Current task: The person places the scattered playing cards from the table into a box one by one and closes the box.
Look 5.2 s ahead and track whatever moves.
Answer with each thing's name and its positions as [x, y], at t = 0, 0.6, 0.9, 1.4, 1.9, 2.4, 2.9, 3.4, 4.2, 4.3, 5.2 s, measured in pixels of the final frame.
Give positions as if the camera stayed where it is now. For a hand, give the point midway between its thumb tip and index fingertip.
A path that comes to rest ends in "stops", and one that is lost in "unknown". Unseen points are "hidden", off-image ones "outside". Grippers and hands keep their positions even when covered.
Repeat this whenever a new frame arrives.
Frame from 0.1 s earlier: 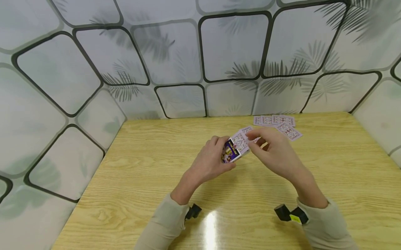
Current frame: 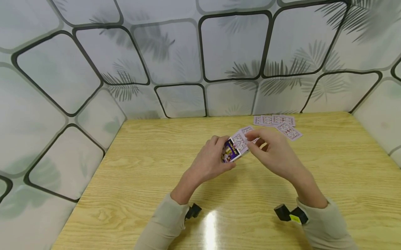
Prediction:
purple playing card box: [230, 151] [230, 151] [229, 150] [229, 150] [228, 149] [227, 148] [225, 146] [224, 145] [224, 146] stops
pink-backed playing card: [289, 132] [289, 132] [289, 132] [289, 132] [289, 132] [288, 131] [288, 130] [287, 131] [277, 144] [276, 146] [273, 143]
left hand: [232, 150] [231, 150] [231, 150] [231, 150] [229, 149] [229, 148] [226, 146] stops
right hand: [246, 142] [241, 149] [239, 152] [239, 153] [244, 149] [269, 133] [292, 128] [292, 140] [283, 149] [282, 150] [277, 140]

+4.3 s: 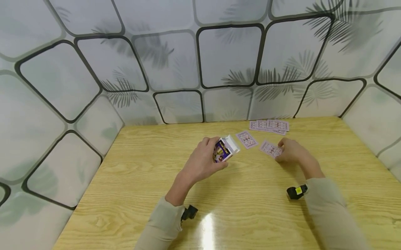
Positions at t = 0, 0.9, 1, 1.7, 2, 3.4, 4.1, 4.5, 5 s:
purple playing card box: [222, 151] [221, 152] [221, 152] [224, 154] [226, 155] [226, 157] stops
pink-backed playing card: [271, 149] [268, 147] [267, 145] [262, 142] [253, 140] [244, 144] [244, 144] [243, 145] [242, 147]
left hand: [224, 150] [223, 152] [223, 153] [225, 154] [226, 155] [228, 157] stops
right hand: [277, 153] [272, 144] [273, 140] [269, 133] [263, 135] [252, 140] [252, 139] [251, 141] [248, 143]

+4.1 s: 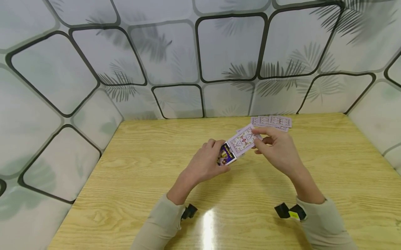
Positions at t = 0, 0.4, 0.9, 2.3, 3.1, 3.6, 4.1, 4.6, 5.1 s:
purple playing card box: [226, 155] [226, 155] [226, 155] [227, 155] [225, 153] [223, 151] [220, 150] stops
pink-backed playing card: [243, 141] [242, 142] [241, 144] [235, 147] hidden hidden hidden hidden hidden
left hand: [227, 155] [228, 155] [227, 155] [228, 155] [226, 153] [224, 151] [220, 150] stops
right hand: [252, 136] [251, 138] [248, 140] [236, 147] [232, 149] [234, 149] [246, 141] [247, 137] [249, 151]

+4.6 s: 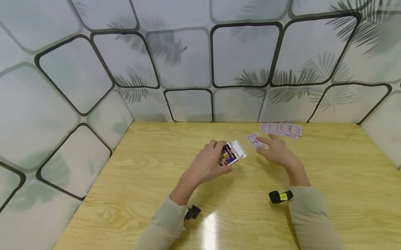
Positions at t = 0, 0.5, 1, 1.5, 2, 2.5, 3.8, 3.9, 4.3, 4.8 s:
pink-backed playing card: [257, 142] [256, 146] [261, 154] [270, 159] [273, 159] [268, 145] [254, 141] [254, 141] [252, 146] [250, 149]
right hand: [257, 143] [258, 157] [267, 156] [275, 164] [278, 157] [274, 142] [263, 135] [263, 135] [260, 137] [257, 139]

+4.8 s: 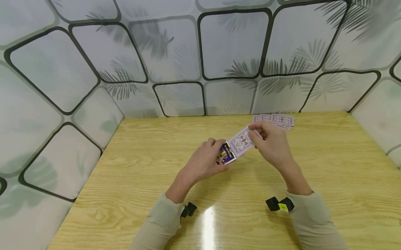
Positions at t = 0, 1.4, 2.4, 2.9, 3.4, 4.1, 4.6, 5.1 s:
purple playing card box: [225, 153] [225, 152] [225, 152] [224, 150] [219, 147] stops
pink-backed playing card: [242, 142] [233, 146] hidden hidden hidden hidden hidden hidden
pink-backed playing card: hidden [280, 125] [280, 125] [280, 125] [280, 124] [265, 141] [266, 148] [268, 151]
left hand: [227, 154] [226, 152] [226, 153] [224, 151] [219, 147] [220, 148] stops
right hand: [249, 131] [244, 131] [242, 134] [252, 131] [272, 125] [268, 144] [273, 152] [274, 155]

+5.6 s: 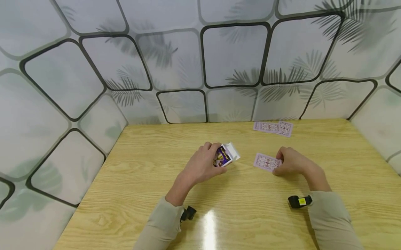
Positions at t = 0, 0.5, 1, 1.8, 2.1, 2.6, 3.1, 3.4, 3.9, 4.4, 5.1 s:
pink-backed playing card: [268, 163] [257, 160] [261, 151] [248, 145] [245, 147] [245, 148] [244, 149] [243, 150] [240, 152] [236, 154] [234, 155]
right hand: [275, 167] [264, 157] [266, 142] [258, 138] [254, 140] [254, 140] [252, 142] [251, 143] [246, 145] [241, 147] [236, 152]

